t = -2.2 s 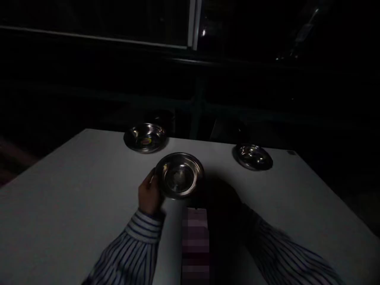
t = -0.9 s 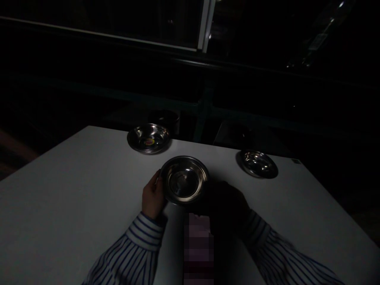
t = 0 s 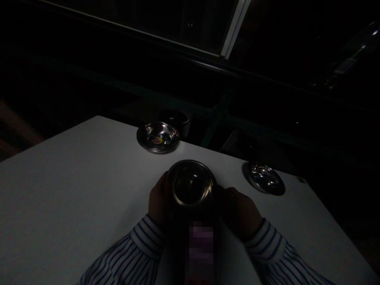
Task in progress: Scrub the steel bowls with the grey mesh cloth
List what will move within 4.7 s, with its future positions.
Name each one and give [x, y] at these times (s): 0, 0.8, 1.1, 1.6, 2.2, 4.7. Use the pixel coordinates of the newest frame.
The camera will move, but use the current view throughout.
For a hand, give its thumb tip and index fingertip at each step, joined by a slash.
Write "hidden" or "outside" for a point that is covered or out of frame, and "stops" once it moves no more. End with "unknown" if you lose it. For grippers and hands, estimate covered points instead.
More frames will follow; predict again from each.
grey mesh cloth: hidden [205, 163] [204, 160] [203, 156] [216, 162] hidden
left hand: [173, 178]/[173, 172] [174, 177]/[177, 171] [173, 177]/[175, 172] [172, 178]/[173, 171] [174, 177]/[176, 171] [163, 177]/[165, 172]
right hand: [221, 201]/[212, 191] [204, 171]/[201, 167] [211, 177]/[205, 171] [183, 165]/[181, 165] [195, 164]/[193, 164] [221, 196]/[213, 188]

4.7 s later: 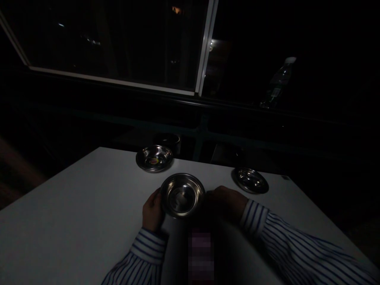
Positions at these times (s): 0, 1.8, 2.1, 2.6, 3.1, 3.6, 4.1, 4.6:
steel bowl: [182, 196] [199, 183] stops
grey mesh cloth: hidden [229, 178] [232, 180] [224, 176] [233, 168] [234, 180] [239, 176] [252, 175]
left hand: [161, 192]/[163, 189] [233, 184]/[227, 173] [225, 173]/[223, 170] [216, 163]/[216, 165] [235, 174]/[232, 170] [224, 165]/[223, 165] [220, 170]/[212, 160] [238, 188]/[245, 180]
right hand: [212, 201]/[205, 195] [236, 174]/[229, 176] [246, 169]/[238, 173] [242, 176]/[240, 165] [235, 177]/[227, 173] [252, 170]/[243, 172] [264, 174]/[257, 168] [265, 179]/[262, 167]

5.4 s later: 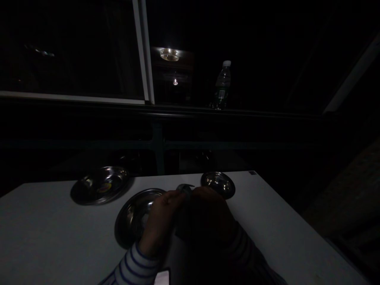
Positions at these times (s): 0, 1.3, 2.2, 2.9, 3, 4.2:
steel bowl: [140, 217] [140, 217] [140, 217] [140, 217] [140, 217] [154, 199]
grey mesh cloth: [185, 201] [193, 195] [184, 205] [183, 223] [186, 221] [193, 200]
left hand: [187, 195]/[188, 195] [161, 185]/[161, 189] [176, 191]/[175, 185] [181, 200]/[183, 198] [179, 197]/[180, 193] [166, 204]/[167, 208]
right hand: [186, 208]/[187, 205] [224, 180]/[223, 182] [193, 200]/[193, 177] [189, 215]/[184, 201] [188, 210]/[187, 208] [197, 193]/[190, 189]

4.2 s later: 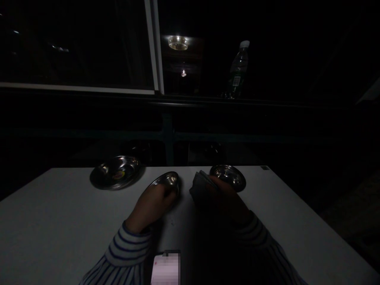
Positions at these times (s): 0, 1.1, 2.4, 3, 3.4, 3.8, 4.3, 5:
steel bowl: [164, 187] [183, 189] [161, 200] [161, 195] [156, 196] [155, 197] [151, 201] [145, 227]
grey mesh cloth: [203, 190] [190, 185] [173, 190] [171, 188] [172, 189] [170, 190] [173, 191] [171, 194]
left hand: [175, 192]/[176, 196] [176, 176]/[182, 179] [157, 181]/[163, 181] [154, 179]/[165, 178] [152, 178]/[160, 183] [153, 179]/[159, 184] [153, 178]/[159, 190] [144, 173]/[171, 186]
right hand: [207, 184]/[200, 179] [184, 200]/[181, 185] [162, 210]/[157, 194] [161, 212]/[156, 198] [159, 216]/[154, 203] [159, 220]/[151, 208] [158, 228]/[148, 213] [164, 216]/[159, 200]

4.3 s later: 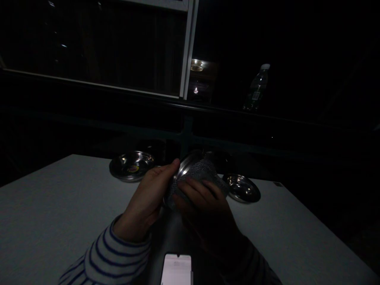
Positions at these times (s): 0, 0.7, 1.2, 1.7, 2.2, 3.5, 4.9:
steel bowl: [190, 176] [185, 197] [185, 198] [193, 178] [194, 173] [191, 192] [189, 198]
grey mesh cloth: [199, 179] [197, 181] [199, 182] [199, 183] [197, 184] [205, 186] [201, 191]
left hand: [184, 162]/[187, 175] [178, 155]/[197, 175] [181, 158]/[193, 178] [185, 162]/[188, 175] [184, 160]/[189, 169] [188, 167]/[190, 181] [189, 162]/[193, 184]
right hand: [183, 212]/[174, 196] [190, 201]/[185, 185] [192, 199]/[187, 184] [187, 209]/[181, 193] [185, 205]/[183, 190] [198, 196]/[195, 183] [199, 192]/[196, 180]

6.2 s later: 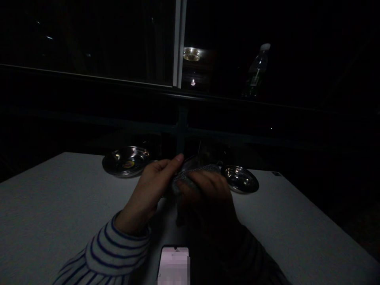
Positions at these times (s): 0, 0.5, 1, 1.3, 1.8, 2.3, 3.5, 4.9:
grey mesh cloth: [197, 177] [202, 176] [207, 177] [201, 175] [205, 175] [206, 177] [209, 181] [199, 177]
left hand: [184, 157]/[182, 175] [185, 162]/[188, 169] [181, 156]/[184, 171] [183, 158]/[181, 176] [186, 158]/[182, 177] [186, 159]/[182, 178] [182, 156]/[182, 170] [182, 157]/[187, 167]
right hand: [184, 197]/[179, 182] [190, 194]/[186, 180] [207, 178]/[203, 169] [184, 196]/[180, 181] [179, 198]/[175, 183] [179, 196]/[174, 181] [211, 174]/[205, 163] [194, 185]/[190, 173]

